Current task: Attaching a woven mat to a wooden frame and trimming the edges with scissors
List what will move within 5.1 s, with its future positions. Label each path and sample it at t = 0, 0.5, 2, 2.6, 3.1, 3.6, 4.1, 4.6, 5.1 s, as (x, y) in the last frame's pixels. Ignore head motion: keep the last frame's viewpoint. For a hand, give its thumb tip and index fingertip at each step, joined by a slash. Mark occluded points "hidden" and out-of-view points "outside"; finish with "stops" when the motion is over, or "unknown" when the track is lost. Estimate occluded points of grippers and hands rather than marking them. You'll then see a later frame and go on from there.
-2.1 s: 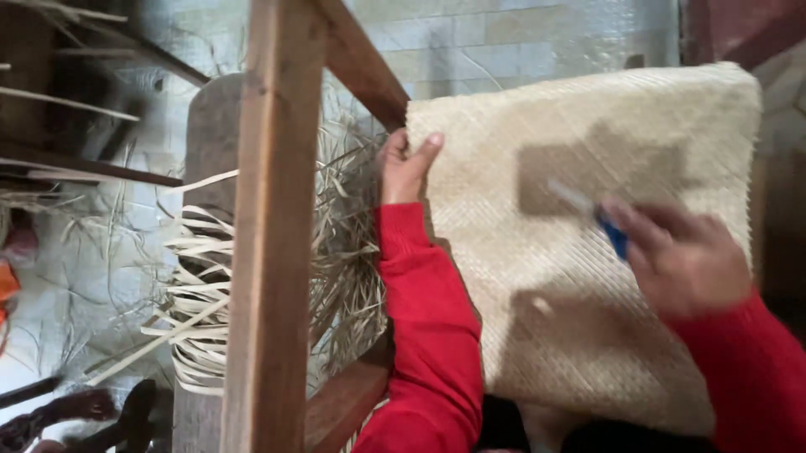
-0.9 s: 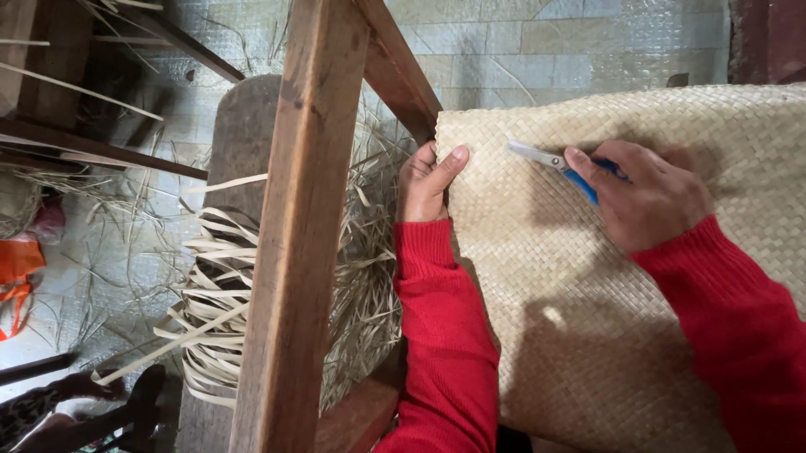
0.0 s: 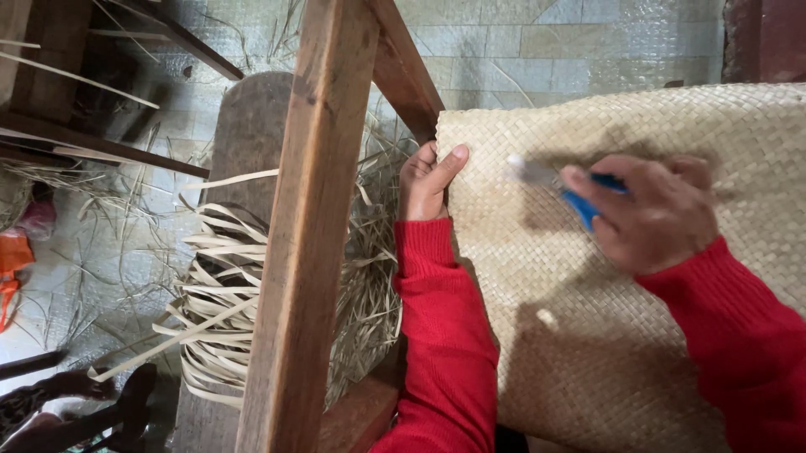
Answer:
woven straw mat: (633, 269) (631, 275) (600, 263) (605, 263) (603, 270) (586, 279) (584, 274) (591, 267) (595, 258)
blue-handled scissors: (569, 191) (562, 170) (649, 140) (688, 216) outside outside outside (799, 202) (784, 194)
left hand: (463, 151)/(454, 157) (465, 152)/(456, 160) (451, 142)/(442, 138) (452, 142)/(440, 125) (552, 164)/(512, 121) (578, 142)/(549, 109) (575, 140)/(556, 118) (579, 139)/(566, 112) (580, 140)/(568, 111)
right hand: (603, 190)/(570, 173) (599, 185)/(565, 162) (624, 170)/(638, 129) (711, 231)/(701, 205) outside outside outside (790, 246)/outside (790, 231)/(793, 189)

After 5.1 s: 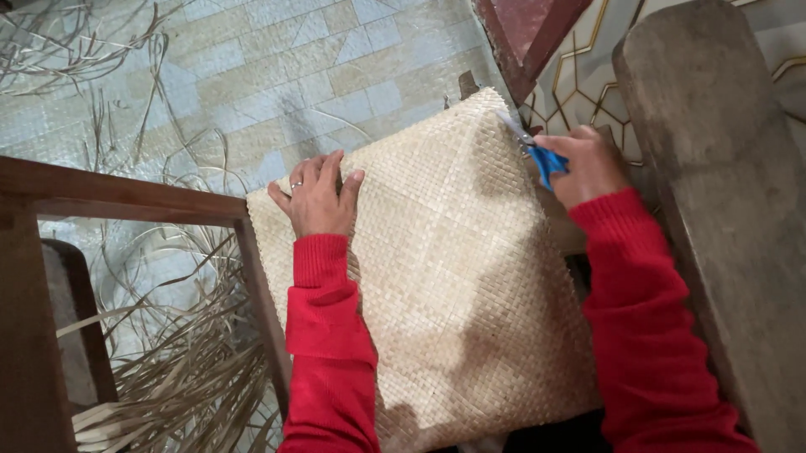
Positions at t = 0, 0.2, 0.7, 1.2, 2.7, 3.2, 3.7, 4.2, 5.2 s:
woven straw mat: (422, 264) (423, 267) (420, 268) (426, 279) (431, 284) (430, 286) (437, 286) (422, 284) (420, 299)
blue-handled scissors: (536, 151) (531, 152) (533, 151) (738, 162) hidden hidden hidden hidden hidden
left hand: (360, 175)/(341, 154) (360, 174)/(341, 154) (361, 173)/(341, 154) (359, 174)/(339, 157) (344, 166)/(344, 171) (352, 171)/(353, 157) (354, 172)/(355, 157) (353, 174)/(352, 159) (459, 379)/(421, 313)
right hand: (554, 176)/(539, 145) (550, 183)/(536, 145) (553, 178)/(538, 143) (730, 193)/(750, 187) (465, 125)/(472, 117) (431, 136)/(430, 126) (414, 120)/(423, 116) (392, 123)/(402, 123) (448, 307)/(448, 259)

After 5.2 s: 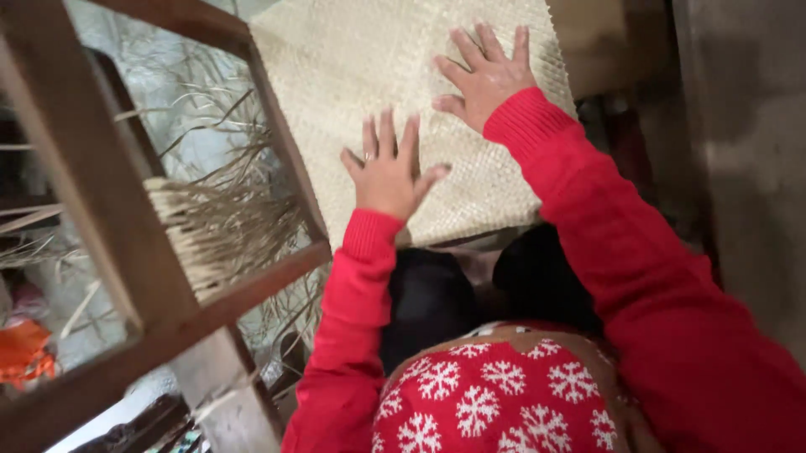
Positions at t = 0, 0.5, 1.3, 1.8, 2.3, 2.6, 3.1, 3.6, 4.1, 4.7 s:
woven straw mat: (409, 94) (421, 80) (418, 93) (430, 86) outside (414, 97) (421, 118) (416, 109) (425, 101) (404, 99)
left hand: (443, 164)/(412, 112) (429, 209)/(404, 163) (336, 107)/(292, 89) (271, 78)/(212, 57) (136, 60)/(113, 40) (313, 194)/(301, 175) (452, 249)/(477, 216) (464, 257)/(464, 212) (405, 179)/(378, 139) (340, 272)/(336, 235)
right hand: (435, 100)/(438, 57) (445, 136)/(438, 92) (493, 1)/outside outside outside (557, 126)/(555, 127) (460, 134)/(422, 110) (423, 62)/(422, 16) (359, 102)/(342, 69) (221, 51)/outside

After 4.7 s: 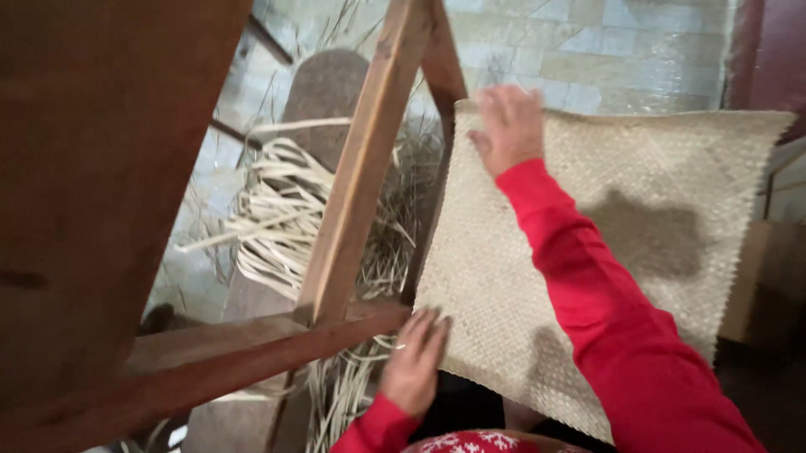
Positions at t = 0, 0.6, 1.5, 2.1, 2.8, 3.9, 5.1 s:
woven straw mat: (592, 258) (589, 276) (595, 277) (600, 275) (581, 270) (607, 378) (573, 257)
left hand: (423, 349)/(446, 318) (440, 339)/(437, 335) (440, 349)/(428, 349) (479, 248)/(486, 211) (516, 213)/(498, 178) (434, 335)/(463, 324) (477, 178)/(467, 179)
right hand: (468, 133)/(482, 94) (460, 205)/(469, 175) (453, 186)/(464, 160) (504, 160)/(493, 149) (495, 145)/(496, 128) outside/(767, 396) (709, 269)/(731, 252)

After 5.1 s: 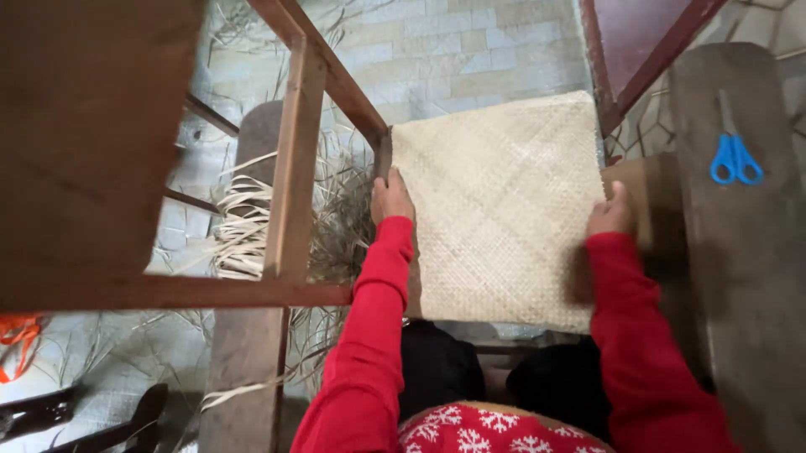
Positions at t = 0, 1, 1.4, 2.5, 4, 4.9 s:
left hand: (397, 168)/(393, 174) (469, 169)/(456, 146) (474, 140)/(455, 124) unknown
right hand: (602, 202)/(613, 185) (507, 171)/(519, 148) (543, 131)/(559, 113) (474, 287)/(467, 232) (495, 124)/(501, 109) (523, 115)/(534, 114)

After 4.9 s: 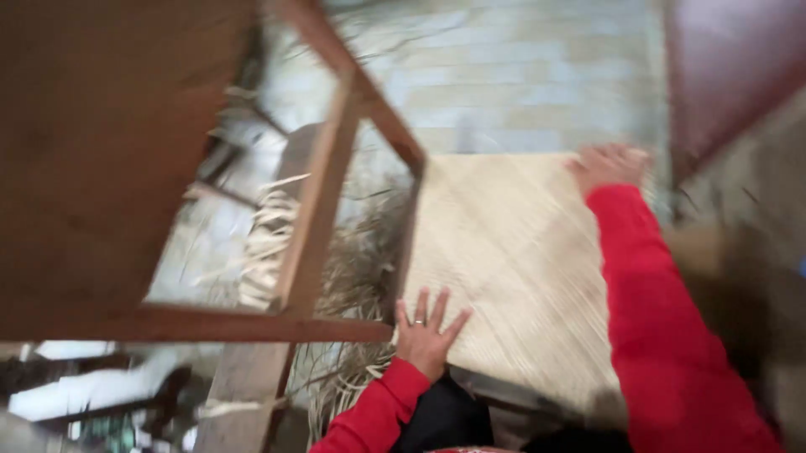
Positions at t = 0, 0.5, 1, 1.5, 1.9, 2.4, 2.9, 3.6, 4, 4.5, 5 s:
woven straw mat: (519, 271) (519, 283) (524, 285) (524, 285) (522, 281) (526, 265) (516, 256) (531, 256) (536, 257) stops
left hand: (442, 355)/(469, 310) (444, 374)/(466, 315) (447, 452)/(424, 389) outside/(385, 431) (489, 358)/(483, 324) (449, 267)/(441, 244) (502, 259)/(500, 229) (408, 238)/(407, 239) (411, 241)/(410, 254) (410, 232)/(408, 247) (417, 223)/(410, 237)
right hand: (572, 162)/(585, 162) (616, 168)/(627, 146) (692, 278)/(687, 261) (737, 407)/(730, 370) (609, 309)/(608, 282) (593, 295)/(599, 270) (567, 280)/(570, 250) (561, 273)/(578, 250) (516, 269)/(535, 243) (531, 253)/(546, 230) (538, 247)/(554, 222)

